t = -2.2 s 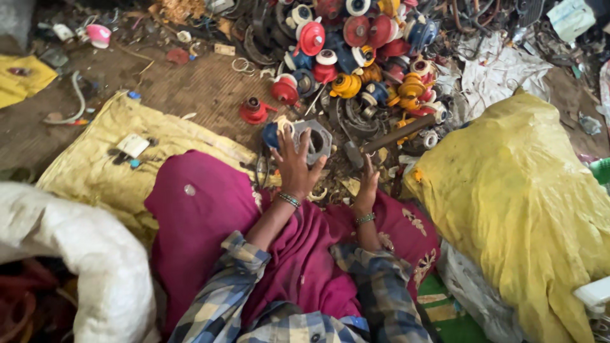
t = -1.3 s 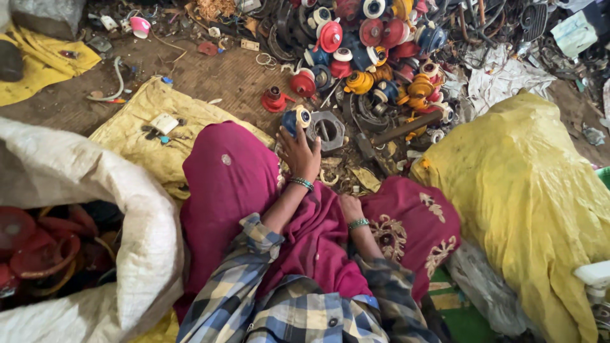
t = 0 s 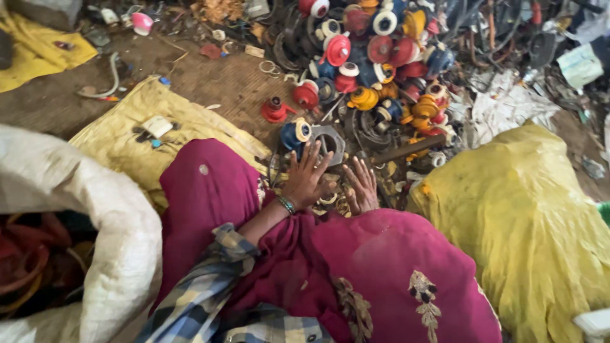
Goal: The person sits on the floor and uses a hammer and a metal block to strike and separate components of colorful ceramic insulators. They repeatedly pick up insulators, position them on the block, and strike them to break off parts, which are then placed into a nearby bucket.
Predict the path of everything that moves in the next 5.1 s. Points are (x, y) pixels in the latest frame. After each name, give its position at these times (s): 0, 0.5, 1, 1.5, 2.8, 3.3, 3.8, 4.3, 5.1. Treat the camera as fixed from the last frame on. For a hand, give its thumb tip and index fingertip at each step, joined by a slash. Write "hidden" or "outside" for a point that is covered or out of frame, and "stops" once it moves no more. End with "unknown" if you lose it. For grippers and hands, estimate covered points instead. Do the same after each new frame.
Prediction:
steel hammer with brown wooden handle: (400, 152) (400, 152) (400, 152) (400, 152) (400, 152) (400, 152) (409, 149) (394, 182) (348, 211)
left hand: (335, 184)/(329, 150) (330, 195)/(329, 172) (333, 200)/(327, 190) (313, 206)/(314, 205) (302, 147)/(304, 118) (299, 148)/(303, 116) (302, 148)/(305, 121) (302, 151)/(298, 128) (310, 153)/(305, 126)
right hand: (350, 187)/(348, 161) (549, 207)/(558, 168) (462, 258)/(449, 239) (451, 271)/(436, 258) (328, 199)/(328, 184) (361, 164)/(367, 144) (378, 152)/(380, 141) (372, 170)/(375, 171) (345, 180)/(342, 186)

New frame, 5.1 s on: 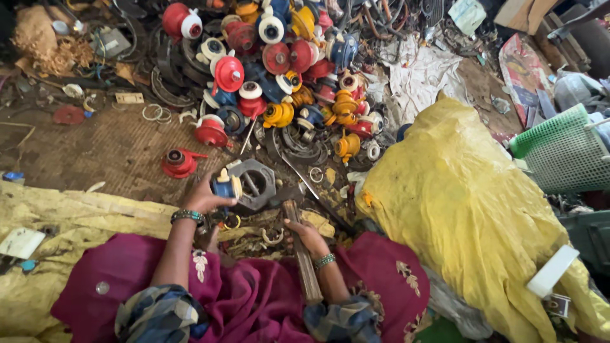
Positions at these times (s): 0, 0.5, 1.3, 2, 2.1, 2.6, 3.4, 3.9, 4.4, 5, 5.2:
steel hammer with brown wooden handle: (299, 243) (300, 242) (294, 207) (317, 192) (293, 193) (341, 181) (275, 204) (371, 174) (298, 214) (294, 221) (320, 199)
left hand: (237, 201)/(221, 169) (226, 168)/(216, 172) (217, 168)/(217, 183) (215, 172)/(215, 186) (214, 172)/(215, 185) (212, 172)/(216, 187) (212, 170)/(215, 187) (211, 171)/(213, 188) (214, 168)/(211, 184) (232, 202)/(211, 184) (228, 196)/(208, 179)
right hand: (284, 218)/(283, 224) (292, 211)/(290, 213) (288, 225)/(287, 223) (293, 221)/(296, 212) (279, 221)/(283, 218) (315, 217)/(312, 206) (274, 214)/(275, 212) (322, 206)/(314, 194) (297, 211)/(293, 222) (289, 223)/(288, 229) (307, 224)/(306, 220)

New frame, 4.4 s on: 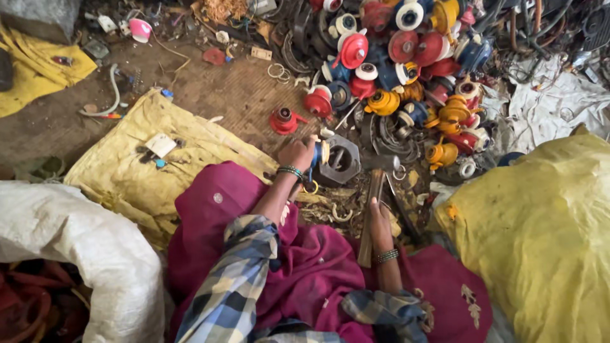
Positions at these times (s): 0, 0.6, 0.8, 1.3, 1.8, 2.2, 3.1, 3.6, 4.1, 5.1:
blue insulator with cream cap: (318, 152) (317, 157) (319, 152) (307, 155) stops
steel hammer with brown wooden handle: (373, 202) (370, 206) (412, 191) (353, 183) (390, 205) (386, 205) (386, 205) (386, 205) hidden hidden
left hand: (314, 133)/(304, 148) (318, 169)/(305, 147) (316, 163)/(304, 142) (297, 148)/(290, 134) (300, 151)/(304, 127) (258, 153)/(299, 126) (135, 250)/(116, 241) (27, 336)/outside outside outside
right hand: (375, 199)/(366, 208) (366, 206)/(362, 211) (394, 209)/(392, 205) (351, 194)/(351, 197) (401, 189)/(383, 191) (449, 215)/(467, 191) (314, 227)/(312, 217) (315, 239)/(308, 225) (261, 172)/(256, 162) (241, 56)/(224, 22)

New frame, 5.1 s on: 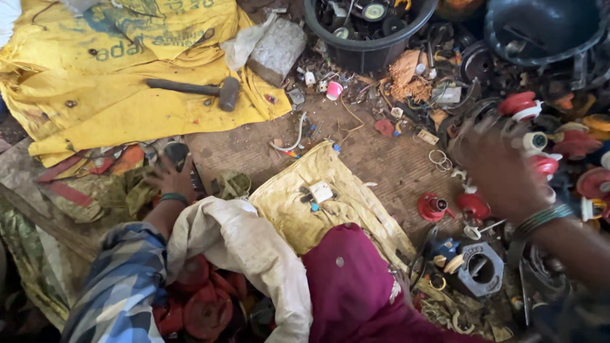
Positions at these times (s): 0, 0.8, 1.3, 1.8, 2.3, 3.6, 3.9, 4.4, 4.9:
left hand: (204, 183)/(194, 154) (203, 176)/(208, 154) (203, 182)/(185, 152) (190, 176)/(188, 150) (195, 181)/(187, 142) stops
right hand: (467, 176)/(466, 146) (481, 138)/(490, 122) (374, 150)/(374, 148) (395, 287)/(390, 279) (379, 290)/(379, 282) (347, 98)/(334, 91) (301, 19)/(287, 0) outside outside

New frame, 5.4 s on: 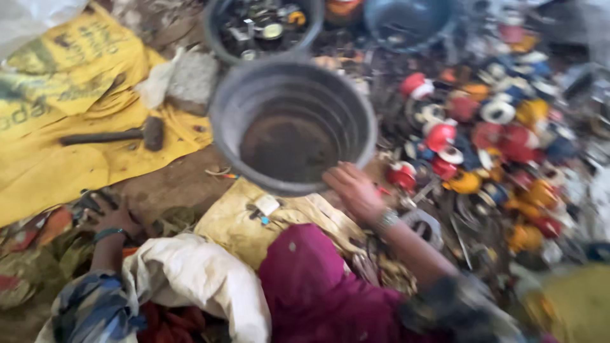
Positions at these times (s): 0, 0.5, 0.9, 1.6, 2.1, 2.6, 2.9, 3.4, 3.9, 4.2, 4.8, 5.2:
dark grey ribbed plastic bucket: (293, 126) (278, 131) stops
C-shaped cream fragment: hidden hidden (423, 295) (423, 295) (423, 295) hidden hidden hidden (313, 140) (278, 133) stops
left hand: (148, 214)/(126, 179) (271, 228)/(272, 184) outside/(383, 320) outside (471, 305)/(485, 275) (413, 250)/(407, 249) (408, 254)/(402, 255) (407, 254)/(404, 255) (406, 254)/(404, 255) (402, 245)/(399, 248) (403, 254)/(400, 256) (405, 247)/(401, 249)
right hand: (334, 190)/(324, 172) (367, 228)/(361, 203) (422, 319)/(429, 316) (413, 335)/(418, 337) (405, 321)/(405, 321) (427, 292)/(426, 294) (438, 295)/(441, 294) (435, 284)/(444, 285) (455, 258)/(461, 245) (466, 290)/(470, 283) (446, 293)/(448, 283) (439, 294)/(444, 283)

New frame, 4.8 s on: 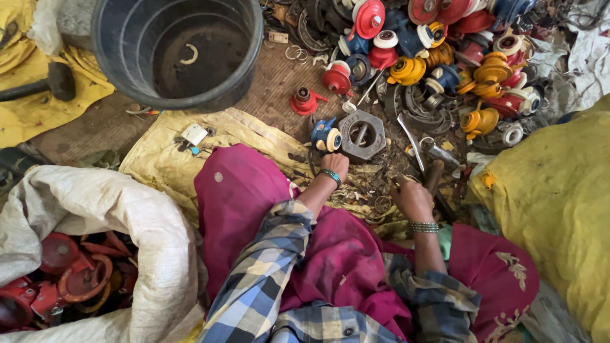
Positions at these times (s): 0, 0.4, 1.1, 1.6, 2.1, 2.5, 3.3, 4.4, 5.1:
chunky off-white cap fragment: (349, 107) (349, 107) (349, 107) (349, 107) (348, 96) (324, 95) (168, 47) stops
small cream fragment: hidden hidden hidden hidden hidden hidden hidden (381, 137) (366, 136)
left hand: (346, 160)/(344, 163) (346, 152)/(345, 156) (273, 19)/outside (275, 64)/(256, 49) (277, 60)/(263, 48) (314, 90)/(317, 83) (246, 52)/(234, 40) (364, 135)/(370, 118) (368, 129)/(357, 124)
right hand: (390, 189)/(394, 180) (385, 192)/(391, 181) (379, 192)/(379, 181) (337, 116)/(341, 100) (347, 99)/(346, 86) (332, 110)/(343, 89) (388, 138)/(390, 129) (389, 143)/(391, 136) (382, 151)/(381, 140)

